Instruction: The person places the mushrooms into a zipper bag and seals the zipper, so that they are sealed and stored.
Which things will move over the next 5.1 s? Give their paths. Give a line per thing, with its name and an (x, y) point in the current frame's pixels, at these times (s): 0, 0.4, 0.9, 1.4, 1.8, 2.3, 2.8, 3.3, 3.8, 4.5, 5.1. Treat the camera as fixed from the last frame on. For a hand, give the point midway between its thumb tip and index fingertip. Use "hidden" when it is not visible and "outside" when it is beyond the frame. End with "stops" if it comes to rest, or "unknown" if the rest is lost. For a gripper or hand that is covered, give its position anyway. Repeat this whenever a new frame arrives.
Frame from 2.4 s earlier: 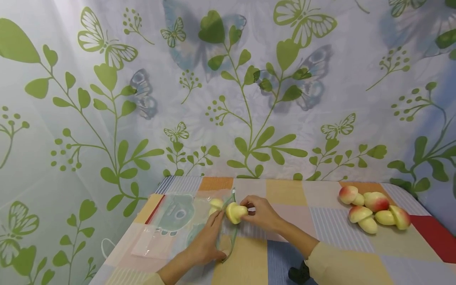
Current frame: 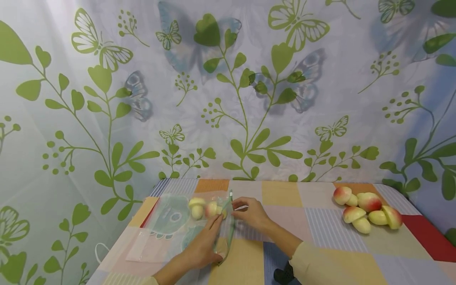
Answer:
right hand: (235, 209) (245, 205) (256, 203) (275, 200) (295, 196) (322, 193) (343, 192) (369, 194) (390, 202) (395, 212) (399, 210)

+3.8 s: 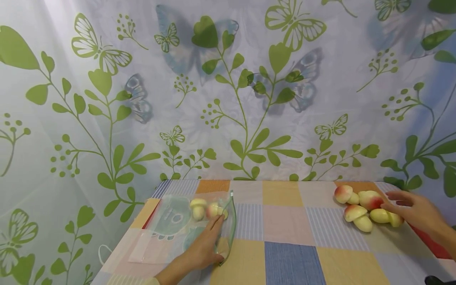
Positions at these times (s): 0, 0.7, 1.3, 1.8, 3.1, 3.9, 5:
yellow toy mushroom with red tip: (388, 216) (388, 215) (394, 211) (391, 203) (345, 195) (312, 200) (269, 203)
right hand: (391, 200) (396, 210) (400, 208) (399, 198) (351, 193) (318, 199) (274, 204)

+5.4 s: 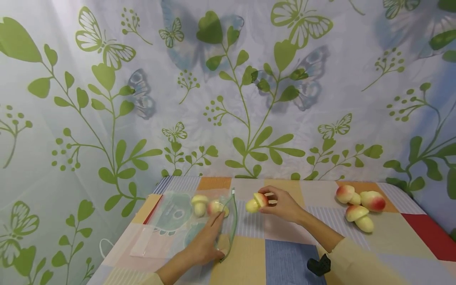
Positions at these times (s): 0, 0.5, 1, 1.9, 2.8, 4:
yellow toy mushroom with red tip: (257, 203) (241, 207) (230, 212) (227, 211) (213, 209) (213, 210)
right hand: (262, 203) (246, 207) (235, 212) (234, 215) (230, 214) (248, 208)

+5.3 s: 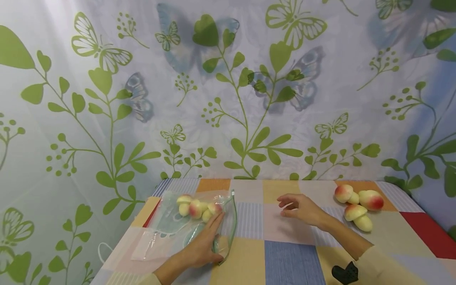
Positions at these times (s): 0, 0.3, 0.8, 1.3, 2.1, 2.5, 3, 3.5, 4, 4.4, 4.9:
yellow toy mushroom with red tip: (358, 217) (358, 217) (358, 217) (358, 217) (358, 217) (358, 217) (358, 217) (350, 214) (336, 208) (321, 208) (307, 207)
right hand: (283, 207) (291, 206) (308, 205) (330, 200) (370, 205) (374, 218) (367, 221) (361, 216) (345, 209) (330, 209) (316, 208)

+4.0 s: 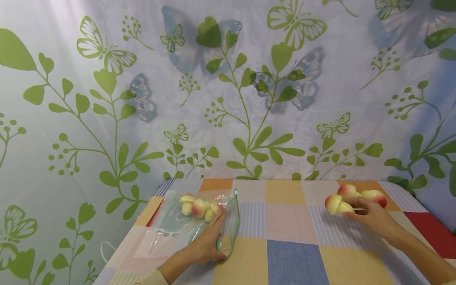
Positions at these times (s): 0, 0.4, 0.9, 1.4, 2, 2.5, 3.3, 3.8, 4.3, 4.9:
yellow toy mushroom with red tip: (338, 206) (323, 206) (309, 204) (298, 204) (282, 204) (269, 204) (246, 207) (234, 211) (232, 212) (222, 209)
right hand: (348, 209) (333, 208) (318, 207) (307, 207) (290, 206) (277, 205) (255, 208) (241, 212) (238, 211) (236, 210)

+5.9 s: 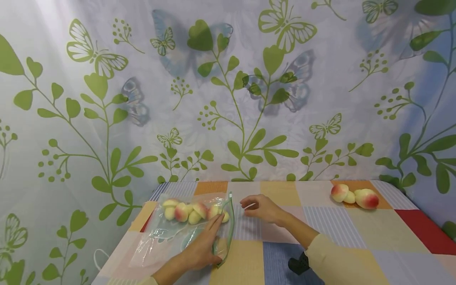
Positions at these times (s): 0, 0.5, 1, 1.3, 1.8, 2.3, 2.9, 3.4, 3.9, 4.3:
right hand: (246, 209) (259, 204) (276, 201) (287, 198) (304, 192) (325, 189) (350, 186) (366, 187) (370, 193) (371, 195)

